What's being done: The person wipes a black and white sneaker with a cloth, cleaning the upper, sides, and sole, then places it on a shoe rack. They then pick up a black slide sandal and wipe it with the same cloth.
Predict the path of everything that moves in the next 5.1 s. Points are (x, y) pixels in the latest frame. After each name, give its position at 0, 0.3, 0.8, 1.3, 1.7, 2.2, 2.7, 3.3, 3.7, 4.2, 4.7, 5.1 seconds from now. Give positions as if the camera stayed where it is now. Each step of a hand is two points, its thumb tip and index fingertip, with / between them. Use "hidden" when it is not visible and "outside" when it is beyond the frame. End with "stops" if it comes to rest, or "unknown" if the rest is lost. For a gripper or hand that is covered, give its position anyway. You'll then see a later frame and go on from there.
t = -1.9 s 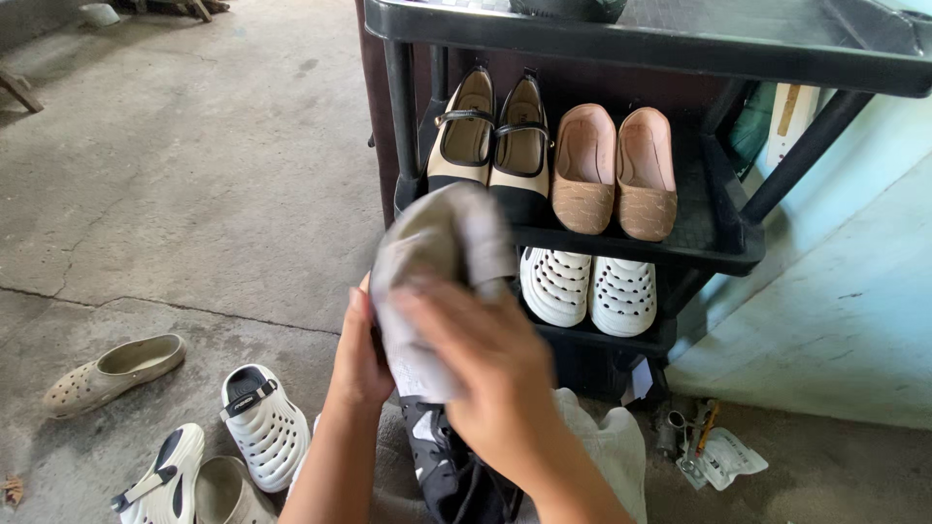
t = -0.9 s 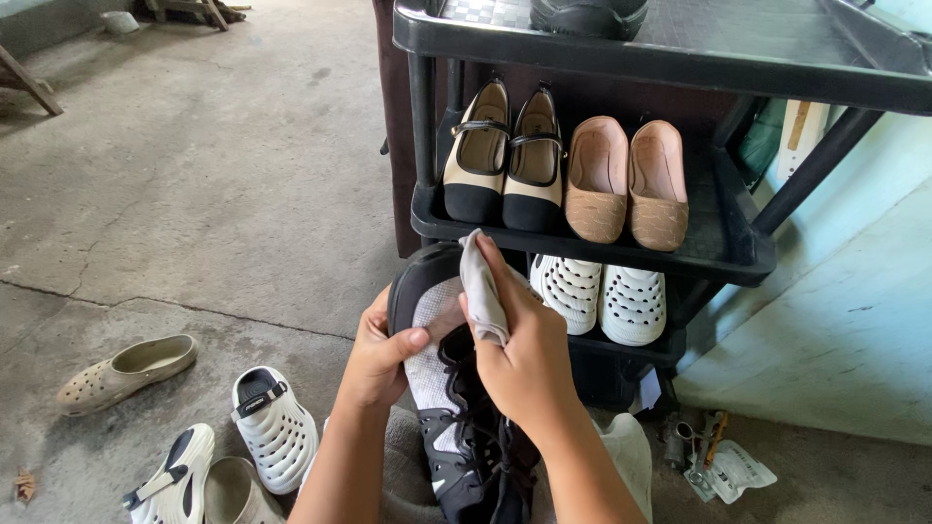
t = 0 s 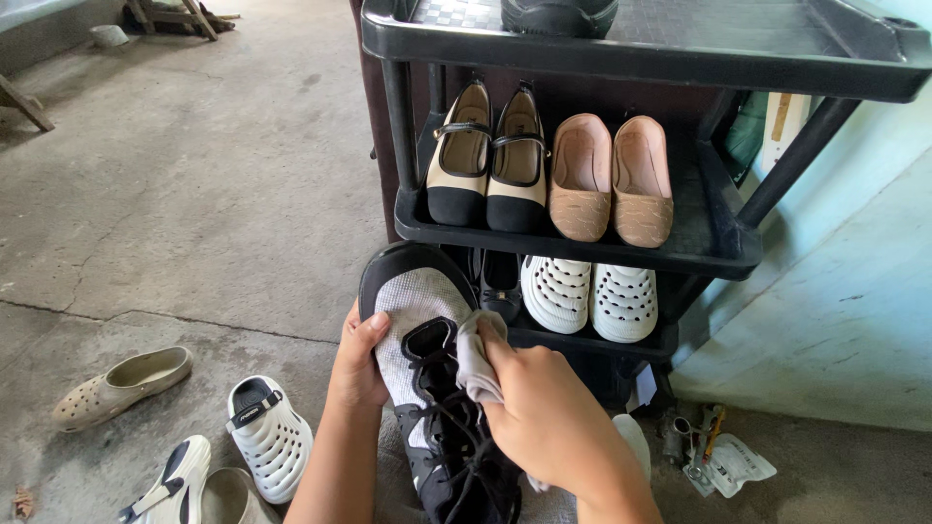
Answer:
black and white sneaker: (440, 381) (444, 381) (425, 440) (436, 394) (437, 385) (437, 381) (438, 478) (429, 396) (437, 385) (437, 381) (440, 377) (437, 475)
light gray cloth: (478, 357) (530, 328) (430, 295) (456, 299) (468, 318) (487, 345) (410, 308) (446, 278) (458, 299) (470, 337) (495, 339) (408, 308)
left hand: (382, 316)/(401, 280) (389, 321)/(406, 281) (388, 312)/(405, 277) (394, 334)/(412, 288) (384, 321)/(404, 279) (374, 314)/(400, 276) (343, 290)/(405, 276) (350, 293)/(410, 272) (347, 290)/(405, 274) (350, 285)/(401, 278) (353, 283)/(406, 274) (396, 289)/(419, 283)
right hand: (481, 388)/(478, 324) (533, 347)/(527, 288) (409, 369)/(384, 282) (446, 315)/(460, 247) (454, 339)/(471, 279) (487, 369)/(477, 337) (398, 386)/(375, 313) (439, 316)/(437, 245) (461, 339)/(466, 263) (479, 380)/(478, 340) (498, 347)/(495, 290) (401, 375)/(371, 313)

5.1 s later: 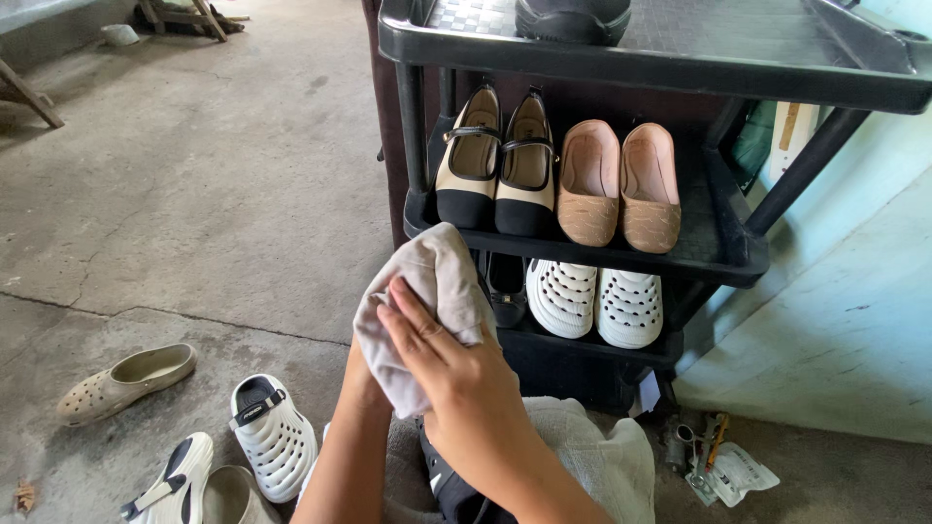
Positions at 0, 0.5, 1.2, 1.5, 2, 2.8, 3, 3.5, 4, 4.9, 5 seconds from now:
black and white sneaker: (444, 477) (439, 397) (441, 386) (440, 387) (446, 493) (437, 423) (437, 396) (450, 386) (459, 386) (442, 463) (438, 447)
light gray cloth: (422, 309) (461, 283) (479, 334) (483, 358) (428, 320) (440, 282) (458, 285) (478, 311) (503, 318) (418, 303) (424, 297)
left hand: (407, 291)/(430, 286) (383, 296)/(420, 289) (371, 293)/(413, 287) (370, 292)/(414, 287) (387, 279)/(429, 274) (386, 296)/(423, 288) (384, 295)/(423, 289) (378, 294)/(421, 287) (378, 294)/(424, 289) (391, 300)/(415, 278) (384, 303)/(414, 287)
right hand: (413, 375)/(386, 312) (452, 314)/(461, 246) (487, 381)/(496, 327) (504, 402)/(498, 363) (419, 397)/(400, 339) (418, 320)/(421, 259) (448, 312)/(455, 249) (474, 315)/(478, 280) (507, 355)/(504, 294) (390, 357)/(390, 301) (395, 336)/(398, 285)

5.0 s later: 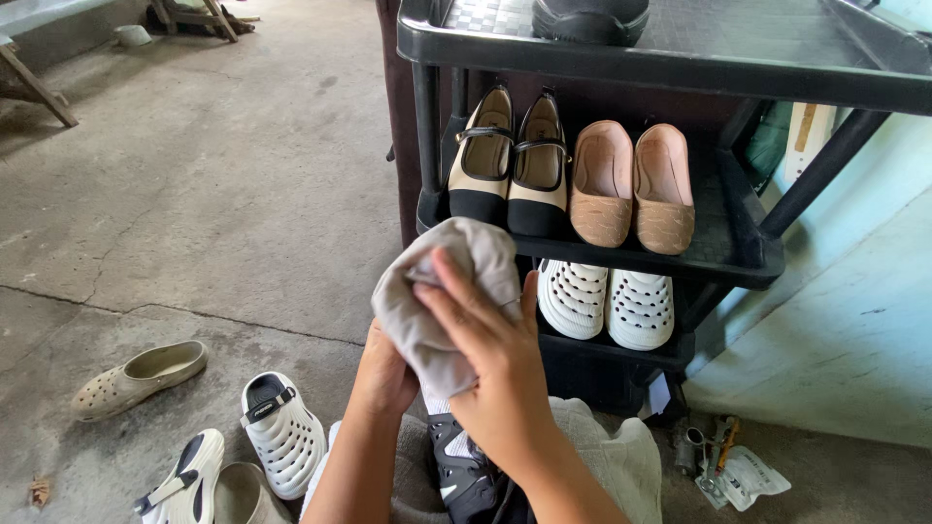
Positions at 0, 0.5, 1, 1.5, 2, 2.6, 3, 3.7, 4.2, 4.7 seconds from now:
black and white sneaker: (454, 448) (460, 394) (467, 392) (457, 402) (461, 484) (467, 395) (468, 392) (467, 384) (460, 383) (415, 352)
light gray cloth: (444, 298) (483, 302) (506, 326) (518, 308) (450, 318) (495, 305) (508, 315) (534, 294) (535, 280) (501, 302)
left hand: (400, 304)/(429, 288) (395, 300)/(434, 290) (388, 298)/(431, 293) (391, 298)/(437, 290) (404, 298)/(444, 287) (396, 308)/(440, 293) (393, 301)/(437, 293) (393, 331)/(435, 311) (379, 316)/(437, 293) (282, 318)/(371, 251)
right hand: (415, 338)/(419, 287) (479, 305)/(489, 251) (515, 348)/(511, 327) (496, 333)/(511, 280) (412, 372)/(416, 302) (480, 314)/(497, 250) (497, 312)/(498, 271) (518, 293)/(518, 275) (532, 281)/(530, 275) (509, 293)/(502, 305)

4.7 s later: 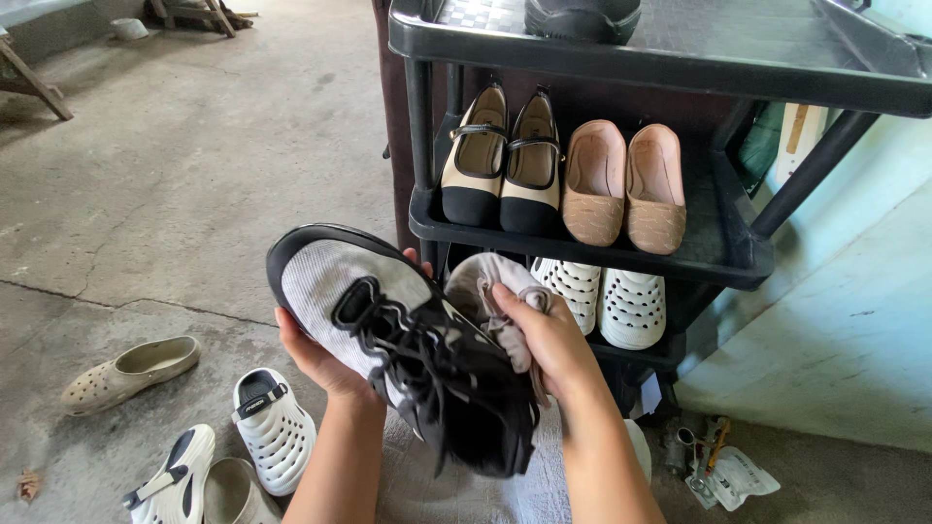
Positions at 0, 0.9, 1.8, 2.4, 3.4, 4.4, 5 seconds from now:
black and white sneaker: (408, 346) (429, 301) (364, 310) (418, 335) (398, 320) (403, 314) (418, 313)
light gray cloth: (495, 298) (536, 278) (439, 318) (491, 292) (478, 305) (482, 310) (488, 311)
left hand: (275, 311)/(366, 245) (368, 284)/(409, 279) (326, 293)/(367, 284) (401, 318)/(412, 279) (346, 292)/(389, 290) (371, 281)/(378, 261) (417, 299)/(381, 260)
right hand: (504, 290)/(496, 302) (539, 277)/(535, 264) (429, 367)/(396, 321) (454, 321)/(452, 272) (462, 320)/(456, 274) (462, 333)/(456, 296) (464, 327)/(459, 293)

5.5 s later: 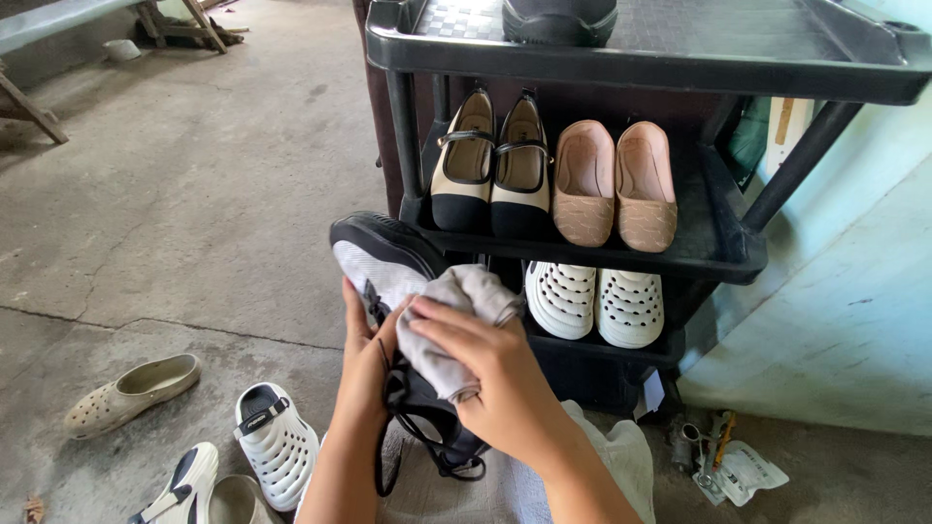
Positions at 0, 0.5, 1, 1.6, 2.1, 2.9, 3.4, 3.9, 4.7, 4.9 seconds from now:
black and white sneaker: (396, 303) (386, 309) (375, 307) (391, 313) (388, 306) (404, 291) (404, 314) (396, 305) (397, 286) (408, 291)
light gray cloth: (454, 323) (440, 376) (459, 389) (499, 297) (471, 316) (426, 378) (501, 342) (484, 319) (436, 359) (423, 377)
left hand: (405, 308)/(354, 275) (346, 291)/(363, 278) (309, 293)/(339, 288) (346, 294)/(325, 274) (364, 300)/(363, 277) (383, 299)/(380, 280) (373, 295)/(345, 276) (376, 299)/(343, 268) (382, 302)/(379, 287) (388, 305)/(376, 290)
right hand: (444, 368)/(410, 323) (472, 434)/(406, 393) (459, 428)/(427, 388) (488, 331)/(474, 281) (441, 379)/(418, 311) (418, 441)/(371, 385) (501, 358)/(488, 302) (442, 373)/(430, 298) (396, 419)/(372, 358) (401, 445)/(360, 380)

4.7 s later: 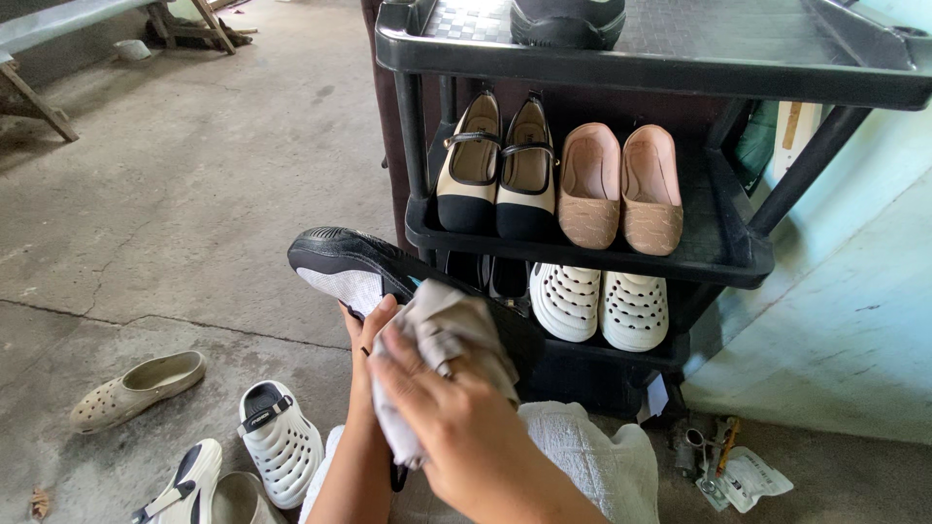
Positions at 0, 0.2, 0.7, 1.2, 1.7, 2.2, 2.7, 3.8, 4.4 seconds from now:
black and white sneaker: (400, 288) (412, 294) (413, 313) (396, 314) (479, 369) (504, 380) (503, 378) (505, 379) (504, 397)
light gray cloth: (440, 361) (426, 378) (529, 348) (546, 329) (597, 353) (609, 363) (567, 393) (590, 347) (527, 323)
left hand: (385, 304)/(383, 289) (392, 307)/(380, 292) (391, 303)/(358, 276) (392, 307)/(312, 292) (448, 355)/(435, 293) (486, 364)/(465, 299) (487, 366)/(461, 304) (491, 377)/(462, 297) (492, 373)/(458, 303)
right hand: (400, 420)/(376, 359) (404, 446)/(364, 381) (531, 352)/(533, 284) (533, 320)/(538, 268) (585, 332)/(590, 297) (585, 352)/(590, 316) (544, 412)/(527, 381) (571, 336)/(570, 304) (511, 345)/(499, 322)

